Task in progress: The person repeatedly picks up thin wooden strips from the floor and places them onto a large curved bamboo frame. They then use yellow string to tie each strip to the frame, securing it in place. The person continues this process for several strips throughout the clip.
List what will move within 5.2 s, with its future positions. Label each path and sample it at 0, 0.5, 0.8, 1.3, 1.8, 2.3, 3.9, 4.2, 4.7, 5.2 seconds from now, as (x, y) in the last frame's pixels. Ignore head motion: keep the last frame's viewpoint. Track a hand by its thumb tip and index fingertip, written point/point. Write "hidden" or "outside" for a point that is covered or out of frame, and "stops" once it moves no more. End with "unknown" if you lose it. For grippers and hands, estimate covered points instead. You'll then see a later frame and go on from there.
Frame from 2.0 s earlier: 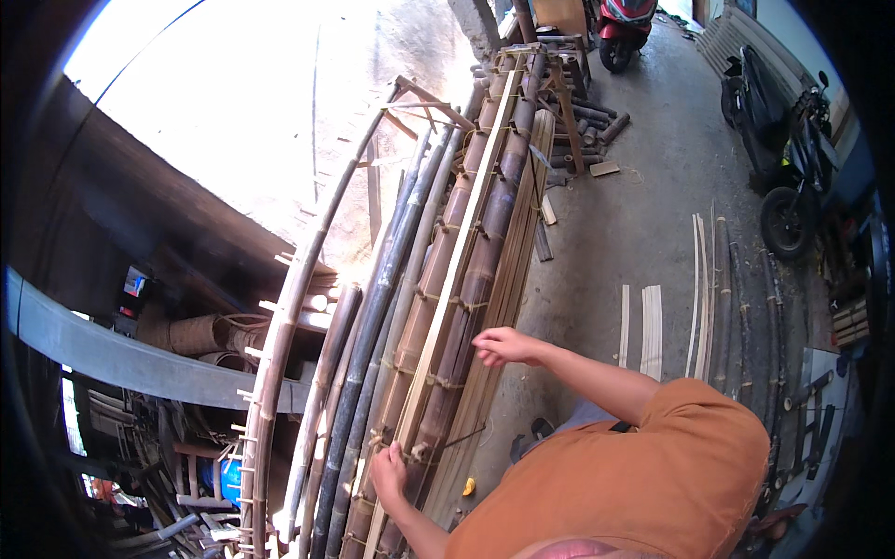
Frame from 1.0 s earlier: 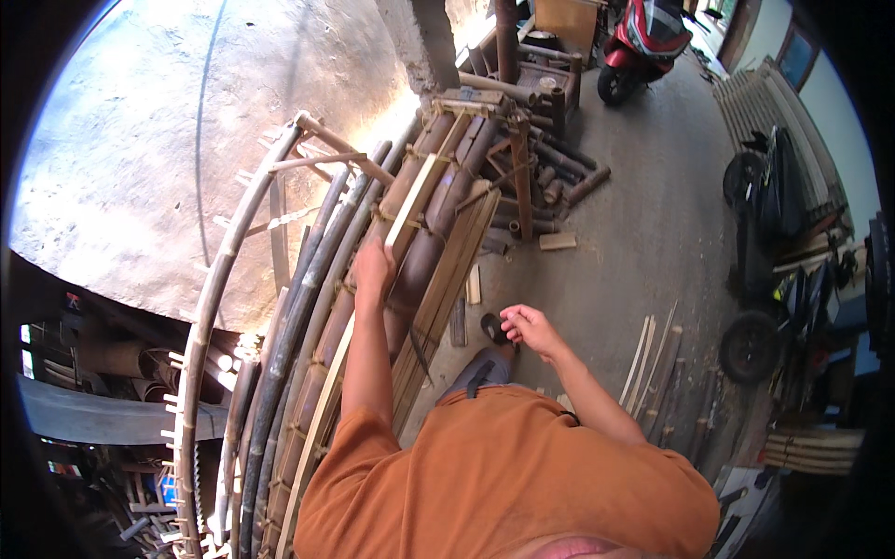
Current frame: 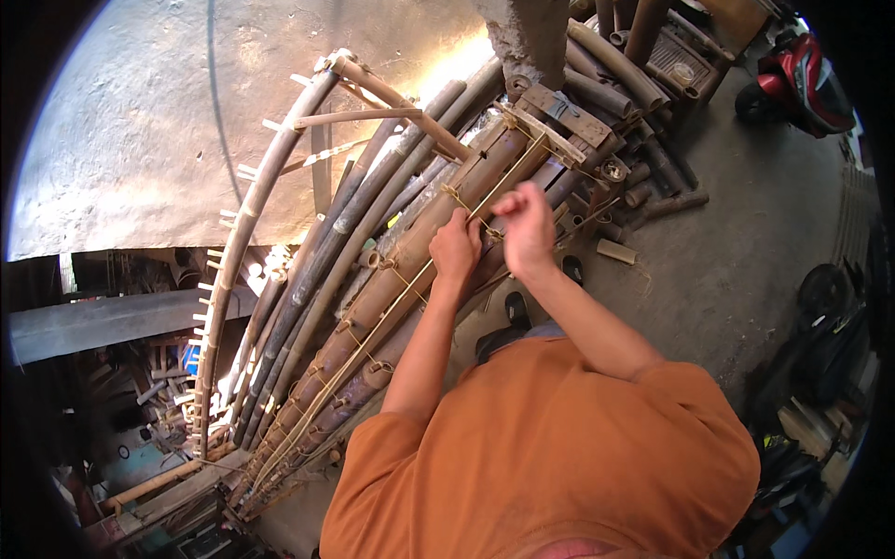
thin pale bamboo strip: (329, 389) (308, 411) stops
yellow string: (538, 141) (538, 141) (538, 141) (538, 141) (538, 141) (563, 160) (542, 150) stops
yellow string: (475, 215) (457, 199) (477, 214) (423, 193) (468, 218) (476, 213) stops
yellow string: (408, 285) (408, 285) (408, 285) (408, 285) (408, 285) (408, 285) (408, 285) (387, 280) (428, 301) (417, 276)
left hand: (476, 223)/(469, 216) (479, 220)/(472, 215) (477, 222)/(468, 220) (467, 221)/(468, 220) (421, 156)/(424, 160) (535, 161)/(524, 157) (390, 274)/(385, 273) (416, 278)/(412, 272) (398, 266)/(406, 266) (341, 275)/(337, 267)
right hand: (525, 199)/(513, 201) (449, 211)/(451, 231) (505, 208)/(500, 218) (425, 207)/(446, 221) (493, 295)/(514, 294) (608, 175)/(598, 172) (456, 330)/(449, 339) (351, 291)/(362, 285) (436, 352)/(455, 353) (405, 400)/(406, 396)

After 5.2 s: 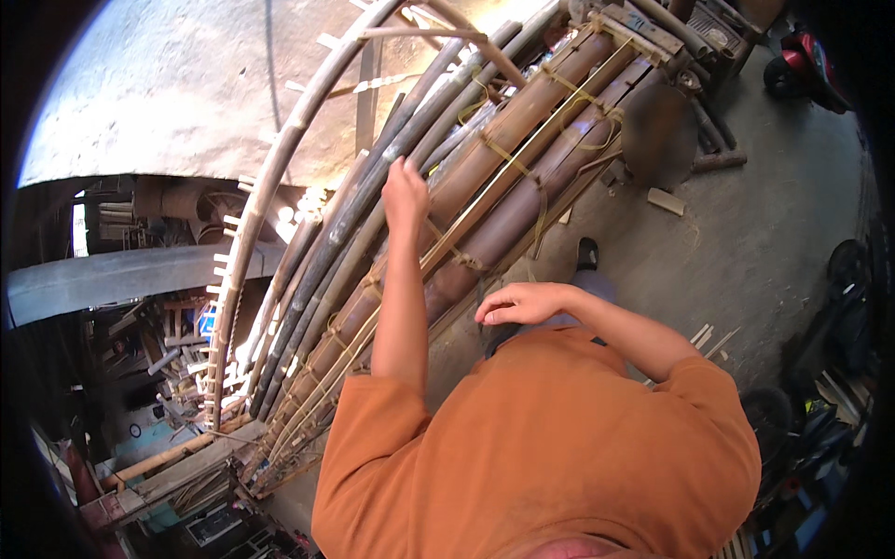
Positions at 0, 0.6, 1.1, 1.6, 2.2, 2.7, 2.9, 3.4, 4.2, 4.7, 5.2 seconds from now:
yellow string: (447, 245) (400, 246) (441, 240) (431, 245) (431, 245) (431, 245) (431, 245) hidden hidden hidden hidden
yellow string: hidden (383, 300) (385, 306) (387, 313) (328, 325) (381, 314) (379, 309) (379, 309) (379, 309) (379, 309) hidden
yellow string: hidden hidden hidden hidden (344, 361) (344, 361) (344, 361) (295, 365) (344, 359) stops
yellow string: hidden hidden hidden hidden hidden hidden hidden (316, 393) (317, 395) (318, 395) (312, 415)
left hand: (411, 167)/(403, 164) (438, 235)/(441, 231) (394, 177)/(406, 179) (380, 291)/(378, 287) (388, 300)/(393, 295) (354, 241)/(359, 237) (334, 277)/(336, 268) (359, 340)/(357, 332) (325, 294)/(325, 289) (339, 377)/(336, 369) (327, 375)/(335, 371)
right hand: (491, 310)/(488, 311) (383, 217)/(406, 215) (459, 312)/(482, 313) (438, 315)/(427, 325) (344, 319)/(367, 324) (411, 362)/(429, 360) (388, 393)/(397, 397) (302, 358)/(318, 346) (376, 399)/(386, 394) (323, 399)/(320, 407) (311, 418)/(327, 416)

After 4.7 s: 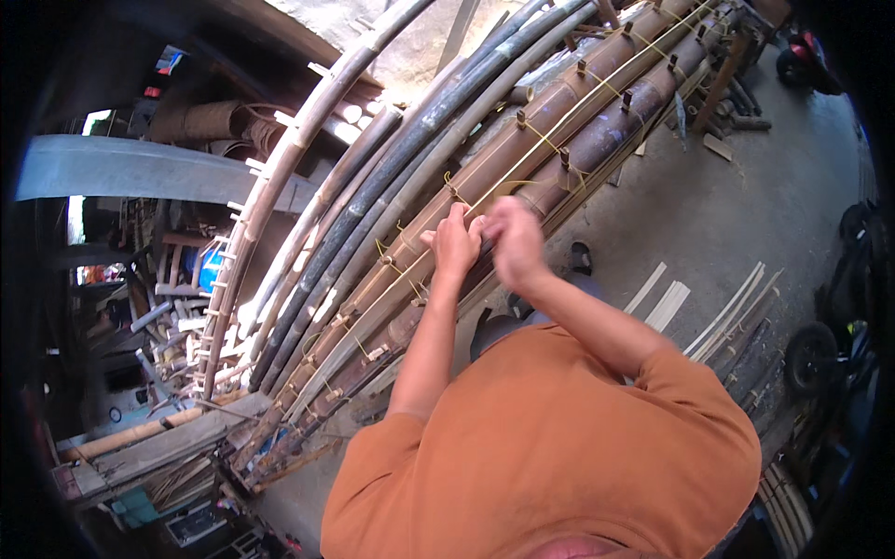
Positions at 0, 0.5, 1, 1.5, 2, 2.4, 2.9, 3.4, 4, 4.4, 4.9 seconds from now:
yellow string: (482, 200) (457, 243) (461, 216) (465, 212) (465, 212) (465, 212) (465, 212) hidden hidden hidden hidden
yellow string: (403, 275) (403, 275) (401, 270) (399, 264) (402, 296) (398, 284) (393, 285) (393, 285) (393, 285) (393, 285) hidden
yellow string: hidden hidden hidden (347, 340) (347, 340) (348, 345) (349, 352) (293, 364) (353, 347) (346, 345) (346, 345)
yellow string: hidden hidden hidden hidden hidden hidden (304, 393) (304, 393) (312, 392) (317, 392) (262, 367)
left hand: (474, 220)/(466, 214) (460, 212)/(467, 214) (421, 159)/(420, 158) (420, 276)/(410, 267) (405, 272)/(408, 271) (373, 217)/(379, 216) (369, 332)/(363, 323) (356, 328)/(360, 321) (328, 278)/(334, 272) (334, 370)/(330, 362) (327, 367)/(332, 359)
right hand: (491, 206)/(479, 225) (452, 252)/(472, 259) (471, 307)/(480, 302) (370, 297)/(375, 309) (408, 342)/(430, 340) (423, 353)/(436, 347) (365, 357)/(361, 360) (303, 358)/(326, 359) (388, 387)/(397, 385) (349, 386)/(343, 388) (273, 369)/(295, 374)

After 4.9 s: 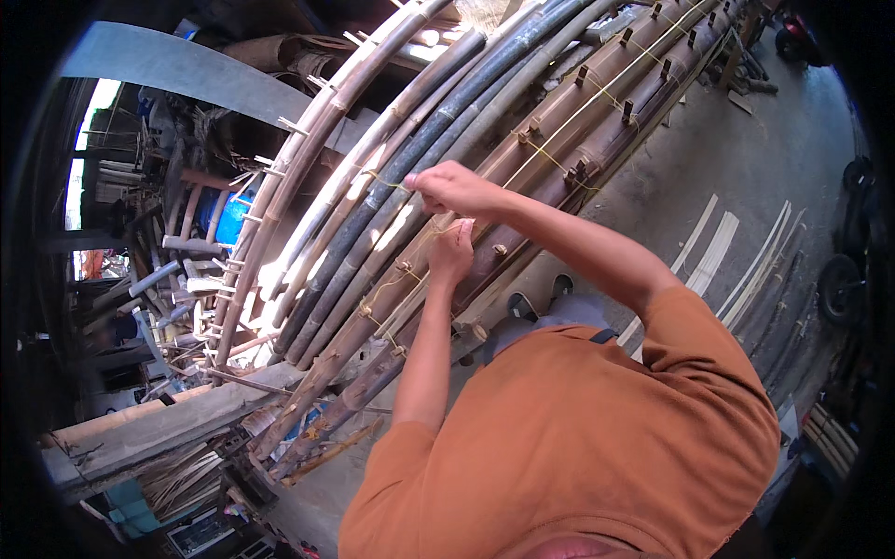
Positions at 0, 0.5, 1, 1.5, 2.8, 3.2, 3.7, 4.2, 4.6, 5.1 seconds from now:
thin pale bamboo strip: (680, 263) (680, 263) (680, 263) (680, 263) (680, 263) (680, 263) (680, 263) (680, 263) (693, 333) (694, 304)
yellow string: (399, 189) (481, 231) (481, 224) (481, 224) (481, 224) (481, 224) hidden hidden hidden hidden
yellow string: (414, 275) (421, 280) (428, 286) (384, 302) (435, 273) (435, 273) hidden hidden hidden hidden
yellow string: hidden hidden (369, 312) hidden (320, 354) (397, 354) (386, 338) hidden hidden hidden
left hand: (470, 227)/(470, 223) (437, 160)/(443, 163) (416, 280)/(412, 277) (424, 278)/(428, 273) (393, 319)/(395, 313) (390, 319)/(398, 317) (363, 250)/(361, 243) (603, 292)/(608, 279) (605, 385)/(609, 363) (613, 381)/(612, 361)
right hand: (420, 193)/(441, 215) (505, 303)/(515, 300) (470, 300)/(464, 306) (370, 257)/(389, 262) (330, 333)/(351, 318) (391, 386)/(412, 382) (449, 328)/(459, 350) (632, 311)/(621, 315) (632, 329)/(629, 329) (631, 331)/(634, 331)

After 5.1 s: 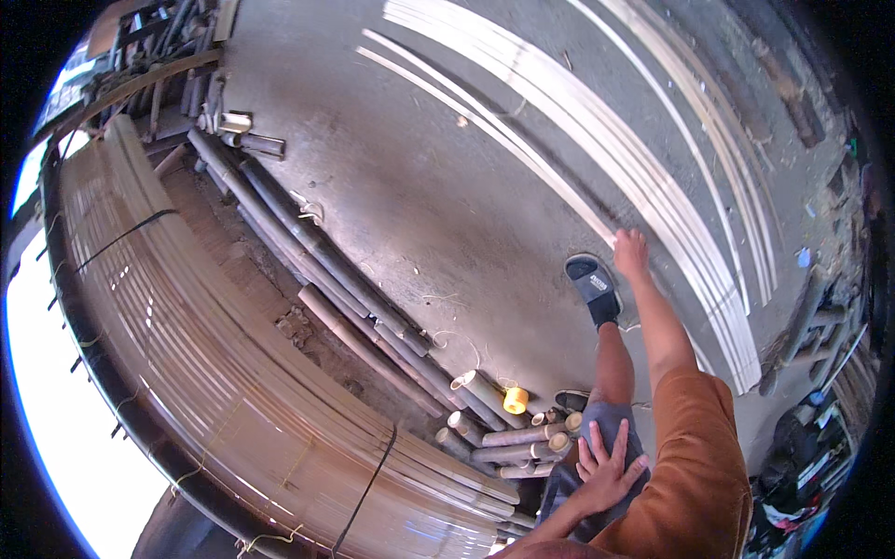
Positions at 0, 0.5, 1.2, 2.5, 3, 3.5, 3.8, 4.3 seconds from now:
thin pale bamboo strip: (571, 193) hidden (140, 547) (138, 349) (106, 344) (97, 368) (103, 378) (117, 422)
left hand: (645, 461)/(625, 424) (555, 463)/(549, 432) outside (95, 387)/(102, 387) (58, 268)/(63, 269) (53, 235)/(56, 233) (55, 225)/(58, 226) (53, 222)/(59, 220)
right hand: (619, 243)/(620, 235) (218, 500)/(169, 415) (108, 519)/(104, 510) (54, 216)/(50, 214) (101, 100)/(113, 91) (61, 182)/(71, 177) (50, 197)/(53, 203) (53, 257)/(64, 240)

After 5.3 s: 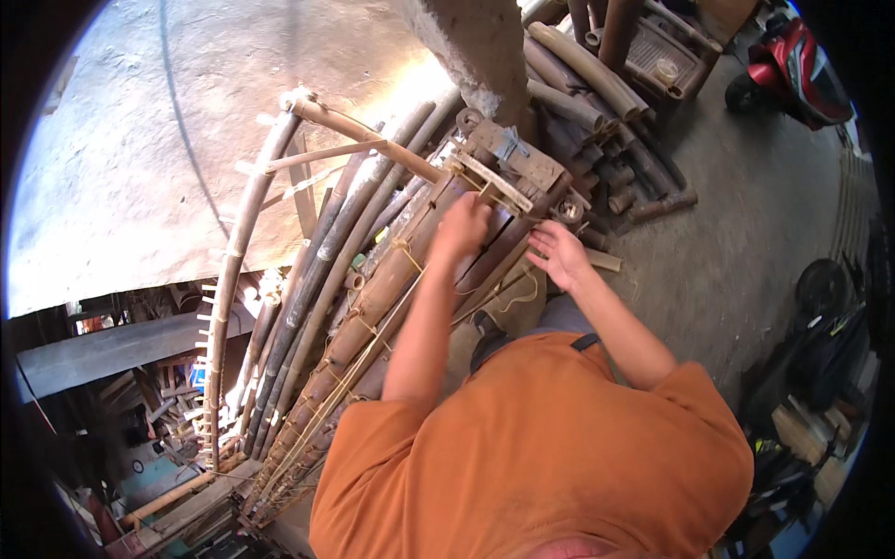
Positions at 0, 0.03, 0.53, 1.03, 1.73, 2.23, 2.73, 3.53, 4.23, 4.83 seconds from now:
yellow string: (503, 212) (510, 211) (476, 180) (488, 193) (493, 183) stops
yellow string: hidden hidden hidden hidden (396, 340) (382, 323) (372, 313) (384, 313) stops
yellow string: hidden hidden hidden hidden hidden (339, 385) (339, 385) (339, 385) (302, 396) (343, 382)
left hand: (465, 201)/(457, 200) (478, 201)/(468, 199) (483, 196)/(486, 194) (420, 130)/(432, 131) (386, 320)/(382, 310) (391, 331)/(381, 320) (377, 324)/(383, 317) (320, 309)/(324, 302) (346, 375)/(348, 365) (316, 320)/(319, 313)
right hand: (541, 240)/(534, 235) (555, 225)/(545, 223) (414, 182)/(431, 177) (512, 266)/(530, 265) (439, 372)/(443, 365) (414, 328)/(405, 330) (316, 312)/(339, 309) (373, 430)/(374, 429) (298, 388)/(314, 385) (360, 430)/(374, 429)

